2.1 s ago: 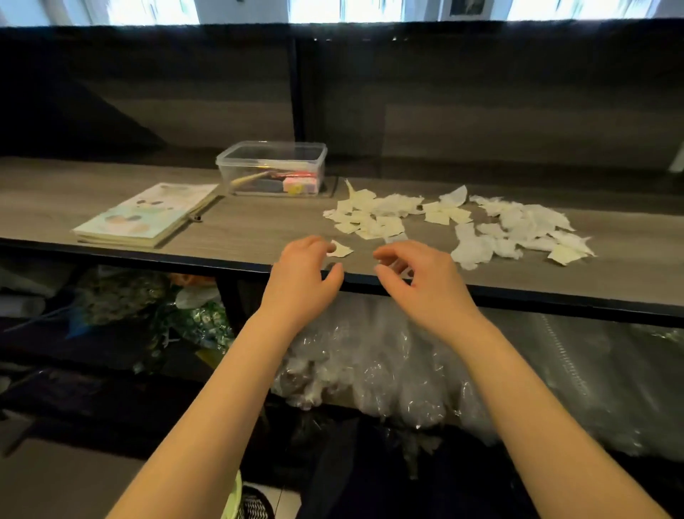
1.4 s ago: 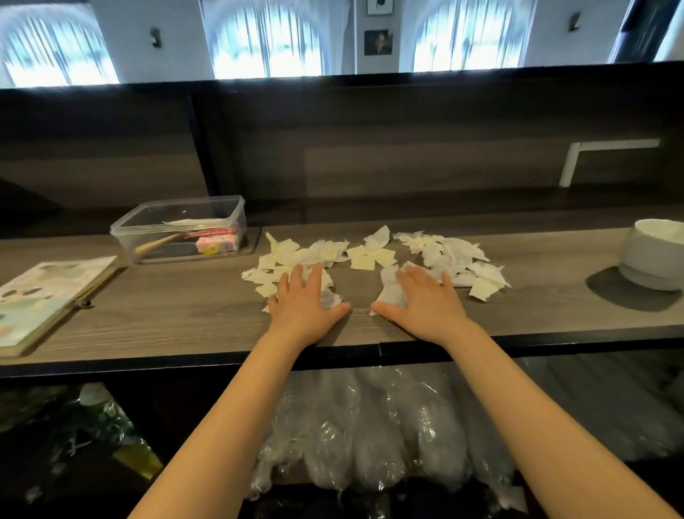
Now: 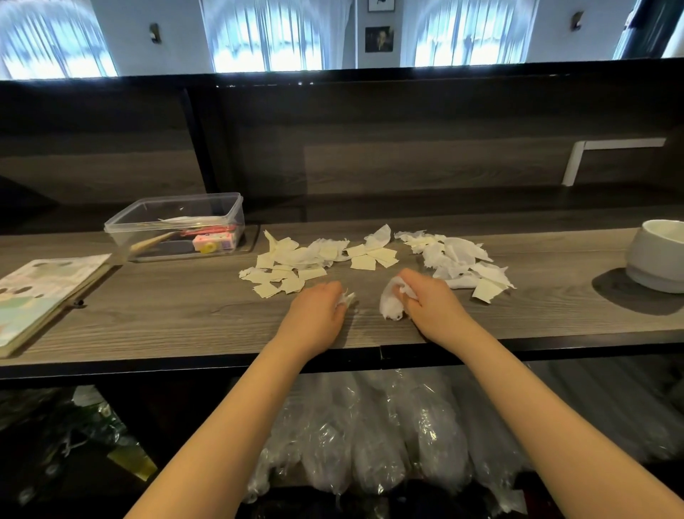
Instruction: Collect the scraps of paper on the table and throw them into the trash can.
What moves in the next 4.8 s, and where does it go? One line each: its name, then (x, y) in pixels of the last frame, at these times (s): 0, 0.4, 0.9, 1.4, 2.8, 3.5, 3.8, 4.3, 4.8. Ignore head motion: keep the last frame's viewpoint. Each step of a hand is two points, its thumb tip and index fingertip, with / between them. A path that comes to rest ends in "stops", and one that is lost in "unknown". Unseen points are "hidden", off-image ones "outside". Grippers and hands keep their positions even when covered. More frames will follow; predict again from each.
small bunch of yellow and white paper scraps: (344, 299) (323, 280) (294, 286) (303, 323) (164, 333) outside outside outside outside
crumpled white tissue: (394, 299) (398, 297) (399, 299) (398, 301) (295, 325) outside outside outside outside
left hand: (343, 295)/(341, 297) (326, 273)/(319, 296) (315, 288)/(300, 295) (319, 317)/(285, 312) (208, 297)/(200, 334) outside outside outside outside
right hand: (398, 289)/(402, 297) (393, 281)/(394, 296) (393, 282)/(394, 298) (393, 282)/(395, 297) (296, 303)/(309, 325) outside outside outside outside

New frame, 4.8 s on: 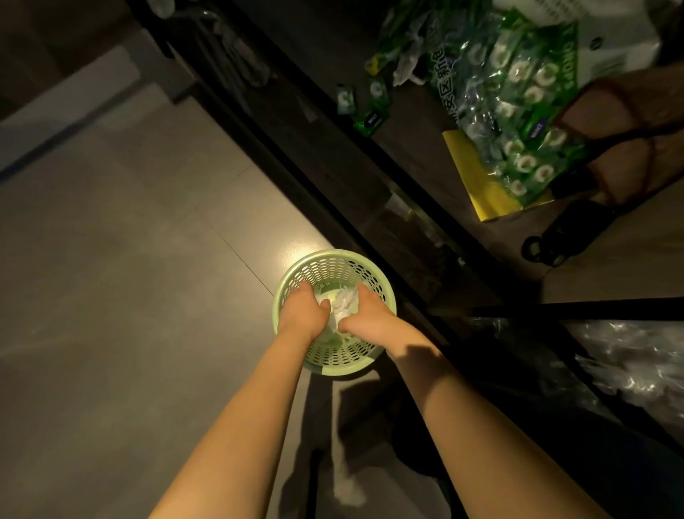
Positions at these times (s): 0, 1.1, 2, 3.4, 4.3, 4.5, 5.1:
left hand: (323, 298)/(311, 291) (420, 386)/(396, 335) unknown
right hand: (334, 328)/(352, 284) (497, 423)/(488, 357) unknown

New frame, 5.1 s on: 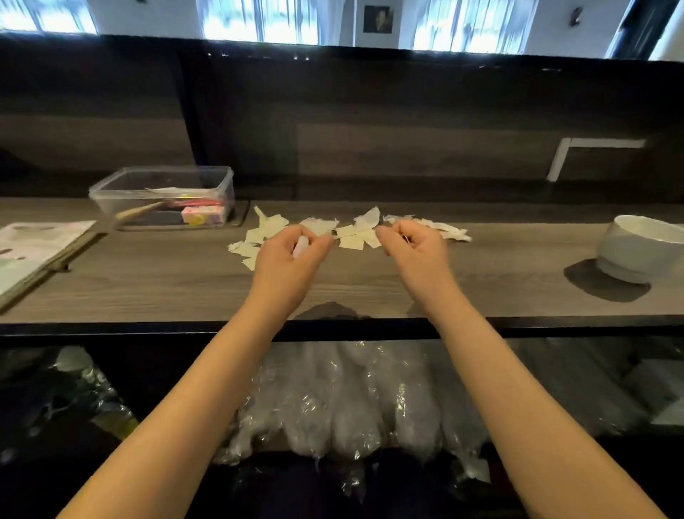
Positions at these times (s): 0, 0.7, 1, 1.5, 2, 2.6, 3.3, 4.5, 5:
bunch of white tissue scraps: (301, 246) outside outside outside outside hidden hidden hidden hidden
bunch of yellow paper and tissue scraps: (403, 237) (112, 478) outside outside outside hidden hidden hidden hidden
bunch of small torn paper bits: (445, 230) hidden hidden hidden hidden hidden hidden (433, 228) (426, 224)
left hand: (329, 232)/(320, 255) (55, 464)/(54, 490) outside outside outside outside (118, 442)/(117, 425) (373, 242)/(363, 227) (379, 238)/(368, 236)
right hand: (376, 228)/(390, 256) (118, 465)/(136, 484) outside outside outside outside (151, 441)/(158, 424) (434, 233)/(443, 223) (429, 227)/(428, 229)

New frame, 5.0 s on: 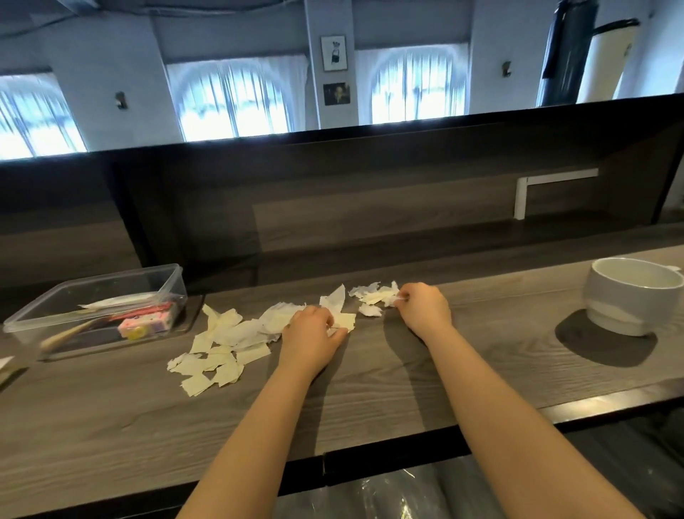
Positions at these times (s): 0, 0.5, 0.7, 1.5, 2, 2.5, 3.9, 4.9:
bunch of yellow squares and pointed white scrap: (336, 314) (342, 310) (343, 309) (326, 276) (354, 287) (370, 302) (368, 314) outside
bunch of small torn paper bits: (393, 296) (413, 276) (409, 274) (401, 314) (399, 315) (403, 316) (427, 318) outside
left hand: (343, 323)/(332, 320) (358, 320)/(332, 284) (358, 317)/(336, 301) (332, 274)/(333, 283) (357, 290)/(356, 293) (379, 312)/(370, 303) (376, 323)/(376, 324) outside
right hand: (398, 298)/(399, 298) (417, 271)/(411, 275) (414, 267)/(411, 279) (394, 318)/(406, 312) (398, 315)/(403, 308) (399, 315)/(406, 317) (421, 316)/(430, 320) outside

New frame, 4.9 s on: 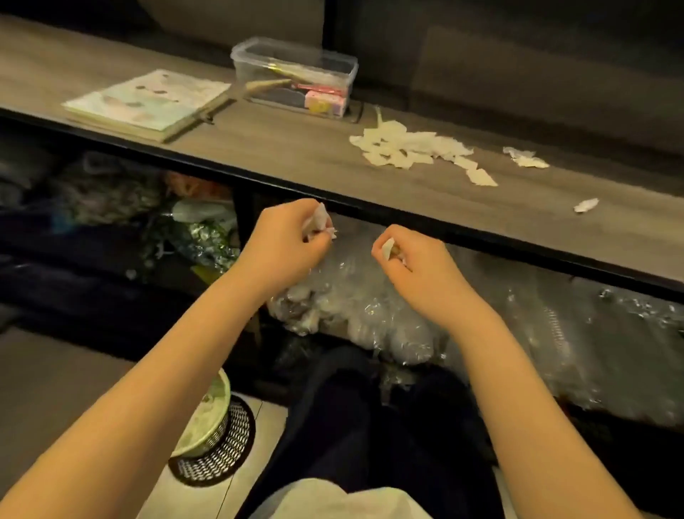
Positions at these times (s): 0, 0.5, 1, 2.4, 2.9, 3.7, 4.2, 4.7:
bunch of yellow squares and pointed white scrap: (318, 223) (181, 319) (152, 385) hidden hidden hidden hidden hidden
bunch of small torn paper bits: (392, 250) (239, 325) (207, 367) hidden hidden hidden hidden hidden
left hand: (328, 229)/(324, 236) (182, 323)/(176, 330) (144, 385)/(146, 386) (165, 386)/(158, 385) (214, 348)/(207, 339) (414, 179)/(405, 172) (406, 155)/(394, 127) (404, 149)/(392, 144)
right hand: (383, 251)/(374, 261) (241, 324)/(241, 336) (210, 366)/(212, 373) (200, 371)/(202, 366) (251, 325)/(253, 317) (469, 175)/(465, 175) (453, 157)/(465, 136) (450, 150)/(443, 150)

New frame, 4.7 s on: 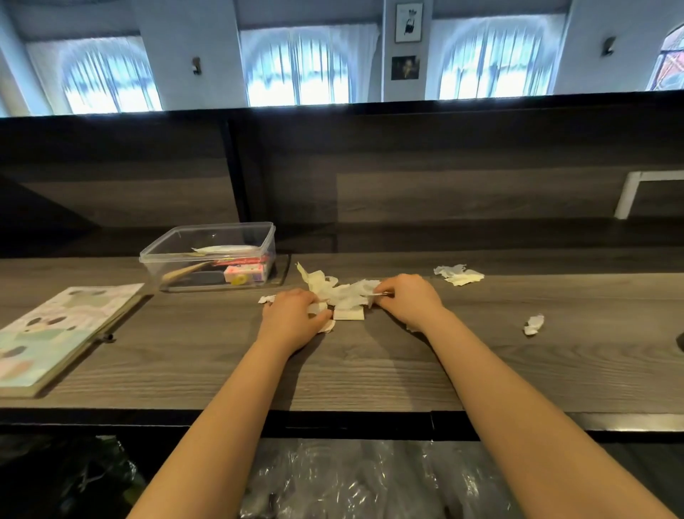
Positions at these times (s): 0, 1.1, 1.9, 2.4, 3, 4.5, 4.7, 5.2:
bunch of pale yellow paper scraps: (316, 311) (308, 301) (303, 307) (311, 309) (284, 289) (392, 314) (394, 314) (368, 313)
bunch of cream and white paper scraps: (377, 291) (431, 278) (422, 319) (442, 298) (425, 296) (537, 314) (529, 311) (473, 303)
left hand: (329, 307)/(318, 300) (304, 293)/(312, 295) (320, 314)/(299, 298) (324, 319)/(310, 311) (301, 280)/(296, 279) (398, 306)/(386, 329) (399, 308)/(388, 330) (376, 303)/(357, 330)
right hand: (377, 294)/(373, 291) (408, 281)/(418, 296) (418, 331)/(423, 322) (427, 295)/(425, 291) (405, 311)/(413, 301) (514, 327)/(531, 310) (516, 322)/(520, 313) (459, 300)/(459, 304)

